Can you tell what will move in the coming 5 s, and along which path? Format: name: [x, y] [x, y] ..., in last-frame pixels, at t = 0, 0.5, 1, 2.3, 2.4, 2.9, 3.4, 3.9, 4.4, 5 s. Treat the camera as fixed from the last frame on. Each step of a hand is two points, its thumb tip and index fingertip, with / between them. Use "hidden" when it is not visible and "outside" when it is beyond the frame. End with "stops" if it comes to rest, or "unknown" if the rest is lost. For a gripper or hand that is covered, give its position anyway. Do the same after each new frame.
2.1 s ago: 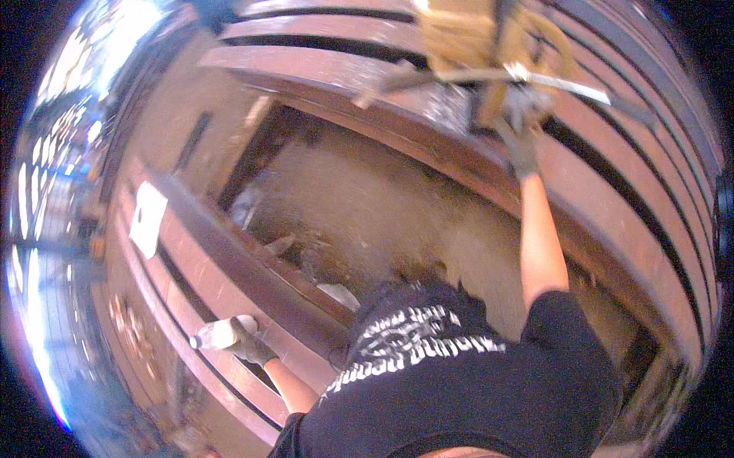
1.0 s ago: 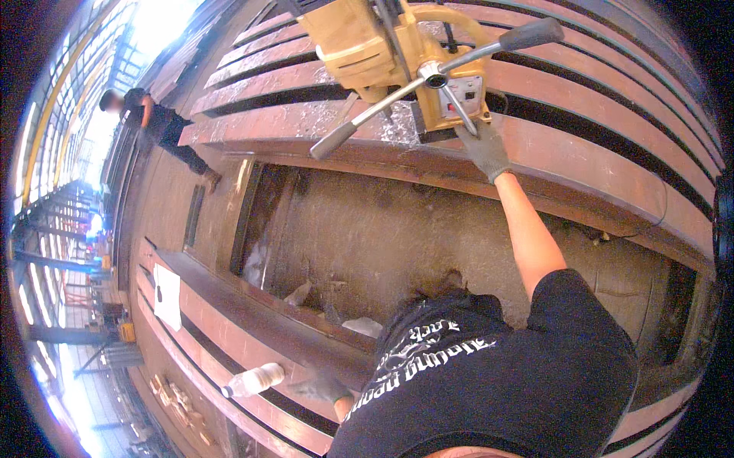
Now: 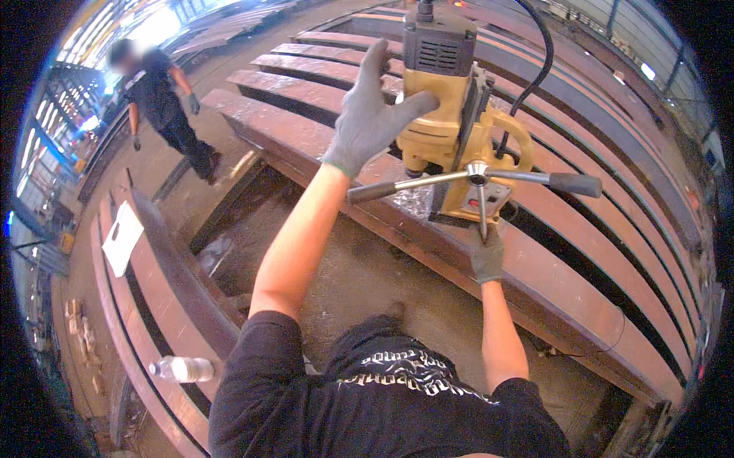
yellow magnetic drill press: [459, 132] [445, 125] [434, 126] [428, 107] [429, 109] [443, 136] [452, 140] [485, 149] [467, 176] [509, 191]
right hand: [474, 232]/[482, 226] [487, 240]/[496, 244] [514, 218]/[523, 215] [501, 246]/[513, 252] [460, 264]/[474, 275] [535, 253]/[544, 251] [482, 326]/[499, 334] [531, 317]/[543, 320] [596, 251]/[604, 250] [575, 350]/[582, 359]

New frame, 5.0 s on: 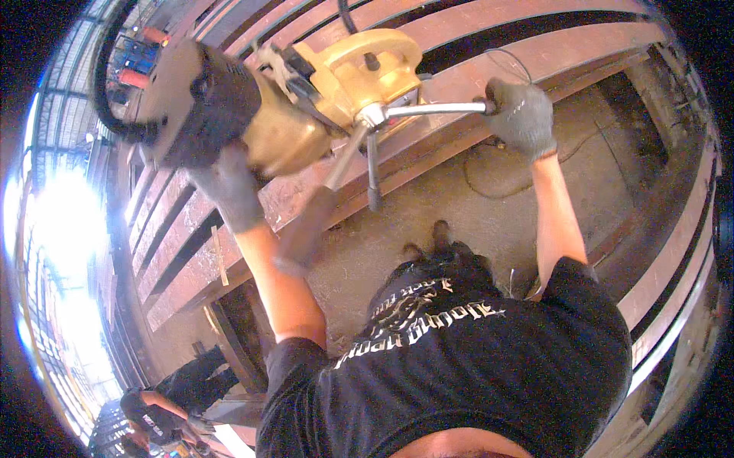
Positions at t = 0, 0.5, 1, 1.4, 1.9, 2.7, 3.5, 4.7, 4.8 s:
yellow magnetic drill press: [298, 109] [323, 70] [339, 70] [337, 47] [390, 66] [412, 37] [398, 30] stops
left hand: [231, 122]/[206, 107] [241, 42]/[225, 29] [269, 54]/[221, 49] [243, 31]/[237, 26] [378, 14]/outside outside [393, 107]/[381, 101] [390, 288]/[376, 294] [389, 289]/[375, 296]
right hand: [482, 102]/[498, 99] [483, 100]/[497, 97] [496, 78]/[503, 69] [494, 89]/[503, 86] [498, 30]/[504, 25] [525, 49]/[534, 46] [459, 108]/[469, 115] [544, 6]/outside [547, 5]/outside

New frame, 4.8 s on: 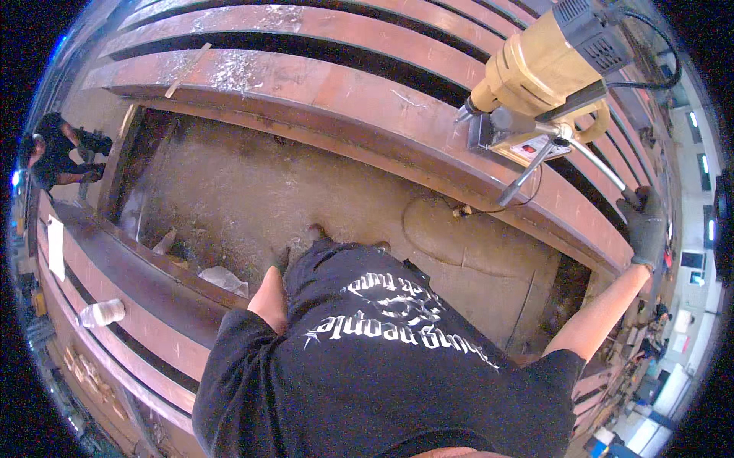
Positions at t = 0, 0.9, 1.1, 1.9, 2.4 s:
left hand: [284, 234]/[268, 229] [266, 255]/[262, 257] [277, 216]/[272, 217] [321, 227]/[312, 221] [385, 187]/[379, 190]
right hand: [626, 199]/[636, 193] [444, 251]/[451, 248] [488, 235]/[499, 238] [488, 207]/[494, 199] [443, 316]/[438, 318]

